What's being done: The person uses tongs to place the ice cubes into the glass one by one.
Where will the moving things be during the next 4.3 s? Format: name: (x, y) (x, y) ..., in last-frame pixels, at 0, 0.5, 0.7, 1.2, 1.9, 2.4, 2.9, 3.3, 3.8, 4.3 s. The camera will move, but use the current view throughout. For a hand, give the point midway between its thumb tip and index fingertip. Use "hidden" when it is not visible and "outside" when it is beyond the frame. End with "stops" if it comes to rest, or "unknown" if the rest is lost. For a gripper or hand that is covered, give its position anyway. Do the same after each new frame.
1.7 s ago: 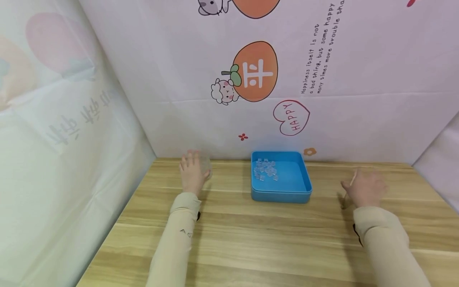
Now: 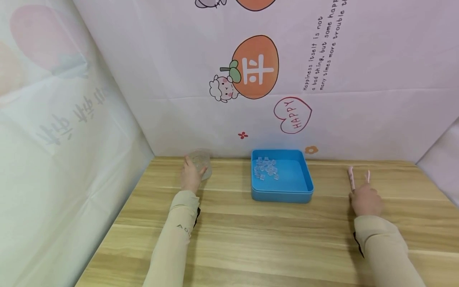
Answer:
clear glass cup: (201, 164) (202, 164) (202, 164) (202, 165) (202, 166) (202, 166) (204, 166) (207, 167) (211, 168) (220, 169)
pink tongs: (360, 183) (358, 184) (359, 184) (361, 180) (355, 178) (356, 171) (349, 163) (335, 159) (318, 163) (303, 171)
left hand: (201, 161) (202, 162) (203, 162) (203, 162) (203, 163) (203, 163) (206, 163) (209, 164) (214, 165) (224, 166)
right hand: (363, 194) (365, 197) (368, 195) (367, 192) (364, 186) (359, 182) (353, 170) (344, 166) (325, 166) (312, 173)

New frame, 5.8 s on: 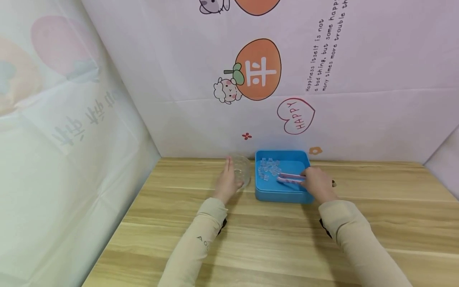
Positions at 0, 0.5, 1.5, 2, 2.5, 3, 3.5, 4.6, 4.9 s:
pink tongs: (296, 179) (297, 179) (299, 170) (286, 162) (272, 165) (267, 168) (267, 167) (280, 166) (284, 168)
small clear ice cube: (280, 177) (279, 177) (282, 167) (268, 159) (254, 161) (249, 165) hidden hidden hidden
right hand: (304, 179) (305, 180) (307, 171) (296, 164) (281, 167) (275, 170) (275, 170) (289, 168) (293, 171)

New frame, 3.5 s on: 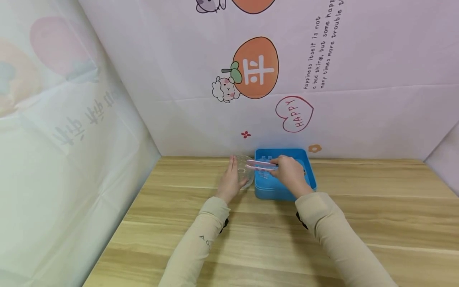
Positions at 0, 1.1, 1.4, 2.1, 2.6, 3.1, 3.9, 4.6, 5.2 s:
pink tongs: (266, 166) (278, 164) (283, 167) (286, 173) (287, 173) (287, 175) (286, 175) (288, 174) (282, 163)
small clear ice cube: hidden hidden hidden hidden hidden (272, 171) (272, 171) (273, 170) (266, 157)
right hand: (274, 168) (287, 167) (292, 169) (295, 175) (295, 175) (295, 176) (295, 176) (297, 175) (292, 166)

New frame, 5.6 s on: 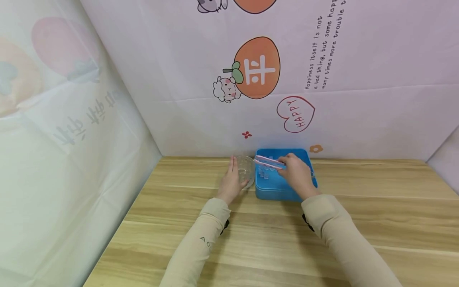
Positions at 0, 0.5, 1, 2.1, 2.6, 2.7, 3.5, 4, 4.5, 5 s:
pink tongs: (273, 163) (268, 166) (267, 167) (268, 165) (277, 161) (280, 162) (289, 169) (289, 172) (288, 174) (286, 174)
right hand: (282, 167) (277, 168) (275, 170) (277, 168) (287, 164) (289, 164) (299, 173) (300, 175) (297, 176) (295, 176)

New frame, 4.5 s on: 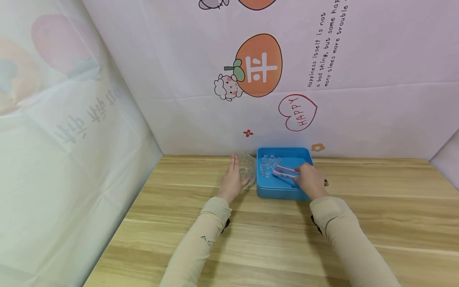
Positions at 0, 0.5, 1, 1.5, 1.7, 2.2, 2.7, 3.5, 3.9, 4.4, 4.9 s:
pink tongs: (290, 173) (287, 173) (288, 173) (290, 174) (291, 172) (289, 164) (277, 160) (266, 165) (266, 166) (266, 164) (275, 162)
small clear ice cube: hidden (272, 171) (273, 171) (274, 170) (275, 169) (273, 160) (259, 156) (249, 162) (249, 164) hidden hidden
right hand: (299, 175) (296, 175) (297, 176) (299, 176) (300, 174) (299, 167) (286, 163) (275, 168) (275, 169) (276, 167) (284, 166)

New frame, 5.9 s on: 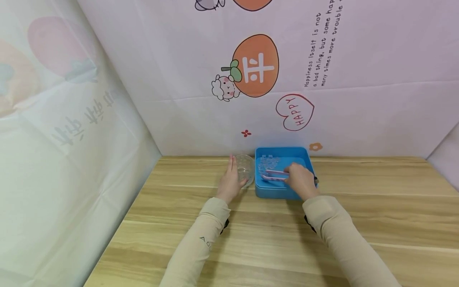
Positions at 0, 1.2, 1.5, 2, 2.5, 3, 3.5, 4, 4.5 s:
pink tongs: (279, 175) (281, 176) (283, 175) (284, 166) (274, 161) (265, 164) (264, 165) (264, 166) (267, 162)
small clear ice cube: (265, 175) (266, 176) (268, 174) (268, 163) (258, 158) (249, 162) (248, 164) hidden hidden
right hand: (288, 177) (290, 177) (292, 176) (293, 169) (284, 164) (275, 166) (273, 168) (273, 168) (275, 165)

